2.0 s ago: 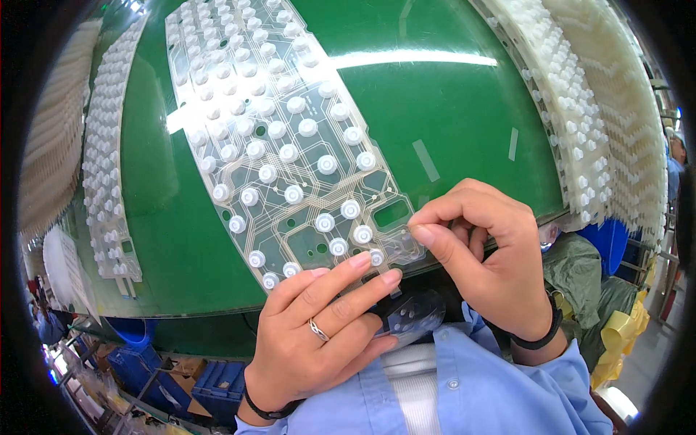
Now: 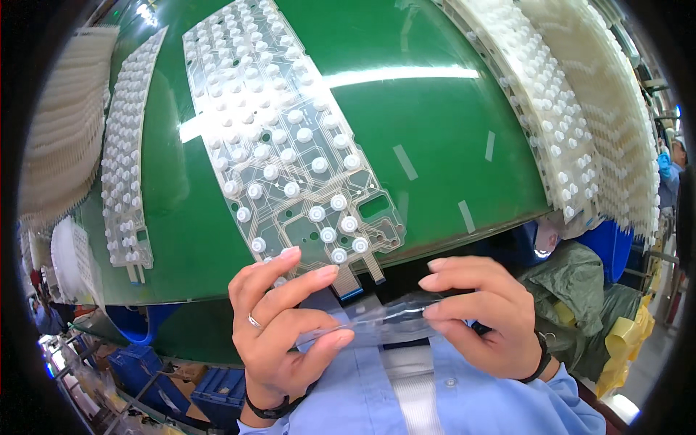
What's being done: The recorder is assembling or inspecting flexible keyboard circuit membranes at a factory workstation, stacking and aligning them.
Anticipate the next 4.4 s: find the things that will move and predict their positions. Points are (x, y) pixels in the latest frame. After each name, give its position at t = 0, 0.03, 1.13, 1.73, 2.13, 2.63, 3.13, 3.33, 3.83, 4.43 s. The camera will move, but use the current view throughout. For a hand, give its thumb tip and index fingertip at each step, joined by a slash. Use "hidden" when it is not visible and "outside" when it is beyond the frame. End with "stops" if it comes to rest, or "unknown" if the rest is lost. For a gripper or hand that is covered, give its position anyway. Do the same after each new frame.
keyboard membrane with white domes: (272, 125) (272, 125) (284, 132) (285, 134) (272, 131) (302, 133) (546, 71) (528, 84) stops
keyboard membrane with white domes: (125, 152) (125, 152) (125, 152) (125, 152) (125, 152) (125, 152) (171, 125) (217, 118) (216, 123) (258, 112)
clear plastic sticker backing sheet: (386, 321) (385, 320) (388, 315) (388, 318) (371, 323) (264, 357) (298, 314) (382, 302) (401, 335) (383, 315)
small clear film patch: hidden hidden hidden hidden hidden hidden hidden hidden (398, 325) (400, 241)
left hand: (352, 331)/(321, 326) (352, 328)/(321, 324) (364, 336)/(336, 335) (364, 338)/(336, 337) (358, 348)/(328, 342) (213, 343)/(214, 324) (258, 291)/(243, 285) (332, 303)/(308, 297) (380, 344)/(356, 340) (356, 334)/(328, 329)
right hand: (431, 321)/(434, 307) (434, 318)/(437, 305) (408, 206)/(406, 201) (403, 208)/(403, 203) (428, 232)/(440, 195) (450, 270)/(430, 255) (608, 200)/(612, 166) (603, 210)/(631, 186) (416, 329)/(411, 308) (419, 231)/(415, 222)

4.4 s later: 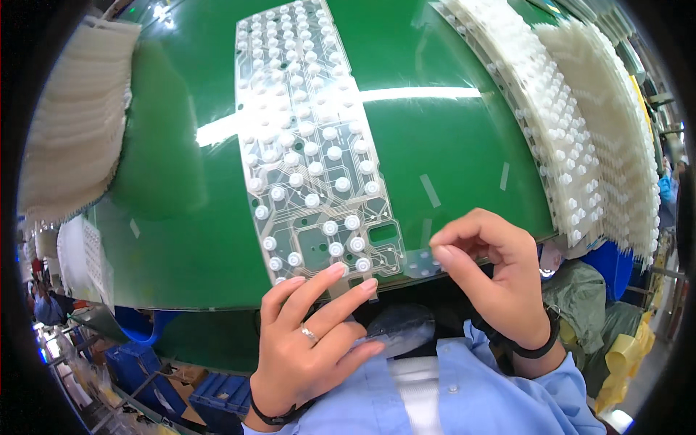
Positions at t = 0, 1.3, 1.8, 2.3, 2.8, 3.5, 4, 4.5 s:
keyboard membrane with white domes: (302, 136) hidden (315, 158) stops
clear plastic sticker backing sheet: (400, 328) hidden (398, 321) (398, 320) (396, 321) (397, 327) (409, 335) (408, 342)
small clear film patch: (422, 262) (396, 255) stops
right hand: (440, 253)/(436, 245) (419, 248)/(416, 241) (417, 248)/(414, 242) (418, 250)/(416, 243) (418, 248)/(414, 241) (422, 261)/(411, 244) (420, 228)/(424, 198) (420, 344)/(416, 320)

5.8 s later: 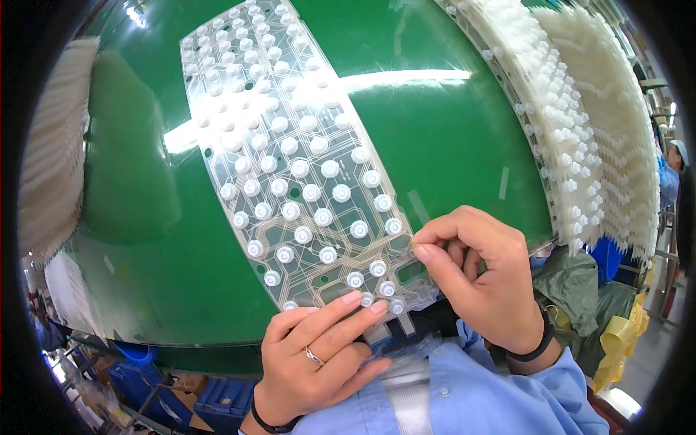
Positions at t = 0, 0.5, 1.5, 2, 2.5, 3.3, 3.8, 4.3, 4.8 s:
keyboard membrane with white domes: (288, 158) (290, 161) (321, 163) (514, 70) (521, 90) (543, 93) stops
clear plastic sticker backing sheet: (405, 348) (406, 349) (408, 372) (186, 293) (116, 318) stops
keyboard membrane with white domes: hidden hidden hidden hidden hidden hidden (213, 154) (217, 141) outside
keyboard membrane with white domes: hidden hidden hidden hidden hidden hidden (190, 169) (197, 156) (184, 153)
thin bunch of keyboard membranes: hidden hidden hidden hidden hidden hidden (163, 188) (100, 232) (166, 166)
left hand: (383, 361)/(353, 362) (384, 362)/(355, 363) (374, 381)/(350, 374) (149, 316)/(135, 301) unknown
right hand: (425, 249)/(423, 245) (426, 250)/(427, 244) (437, 326)/(431, 335) (601, 235)/(605, 191) (597, 209)/(601, 195) (479, 250)/(473, 244) (404, 335)/(386, 304) (275, 330)/(229, 266) (548, 176)/(533, 94)

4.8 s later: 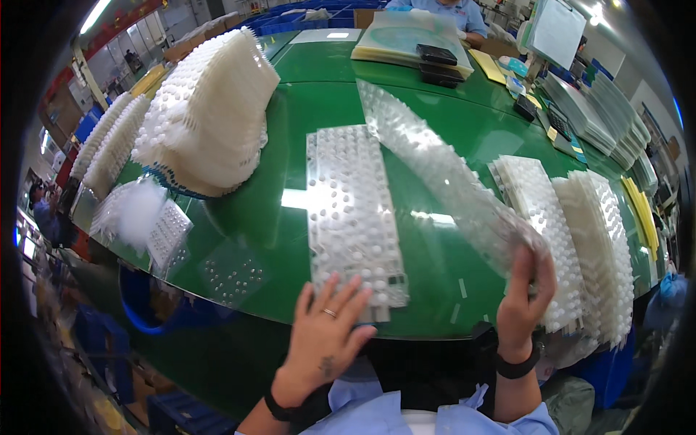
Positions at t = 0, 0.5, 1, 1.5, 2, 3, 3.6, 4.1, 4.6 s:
clear plastic sticker backing sheet: (232, 272) (232, 272) (232, 272) (233, 272) (179, 293) (465, 374) (471, 375) (478, 364) (477, 363)
keyboard membrane with white domes: (451, 179) (420, 224) (464, 229) (456, 240) (456, 240) (456, 240) (456, 240) (460, 250) (461, 254)
keyboard membrane with white domes: (357, 217) (394, 230) stops
thin bunch of keyboard membranes: (343, 217) (329, 213) (322, 201) stops
left hand: (367, 328)/(362, 293) (328, 305)/(321, 286) (385, 368)/(389, 332) (221, 284)/(201, 257) (173, 317)/(172, 299) (443, 377)/(451, 361) (453, 380)/(448, 369) (457, 369)/(449, 362) (457, 370)/(447, 363)
right hand: (507, 255)/(504, 233) (460, 294)/(455, 273) (460, 330)/(450, 310) (439, 342)/(444, 311) (438, 343)/(446, 310) (465, 382)/(473, 354) (505, 354)/(512, 345) (495, 320)/(495, 316) (493, 322)/(493, 318)

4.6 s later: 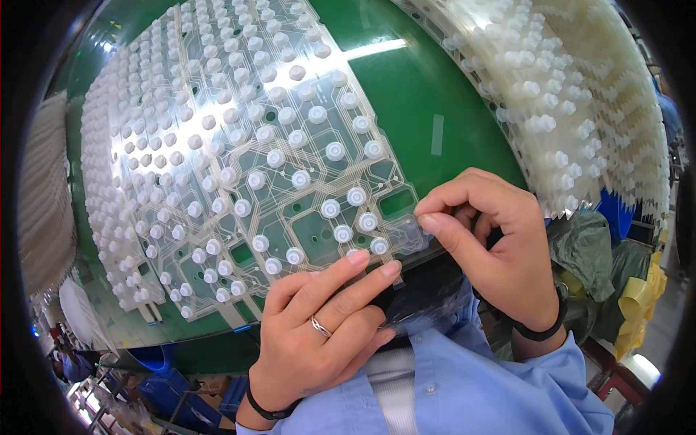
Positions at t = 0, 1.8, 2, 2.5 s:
clear plastic sticker backing sheet: (424, 307) (405, 337) (397, 323) (403, 329)
left hand: (388, 328)/(366, 324) (385, 361)/(353, 353) (356, 339)/(324, 337) (367, 353)/(328, 347)
right hand: (432, 222)/(429, 214) (430, 356)/(435, 349) (460, 232)/(458, 225) (436, 200)/(436, 197)

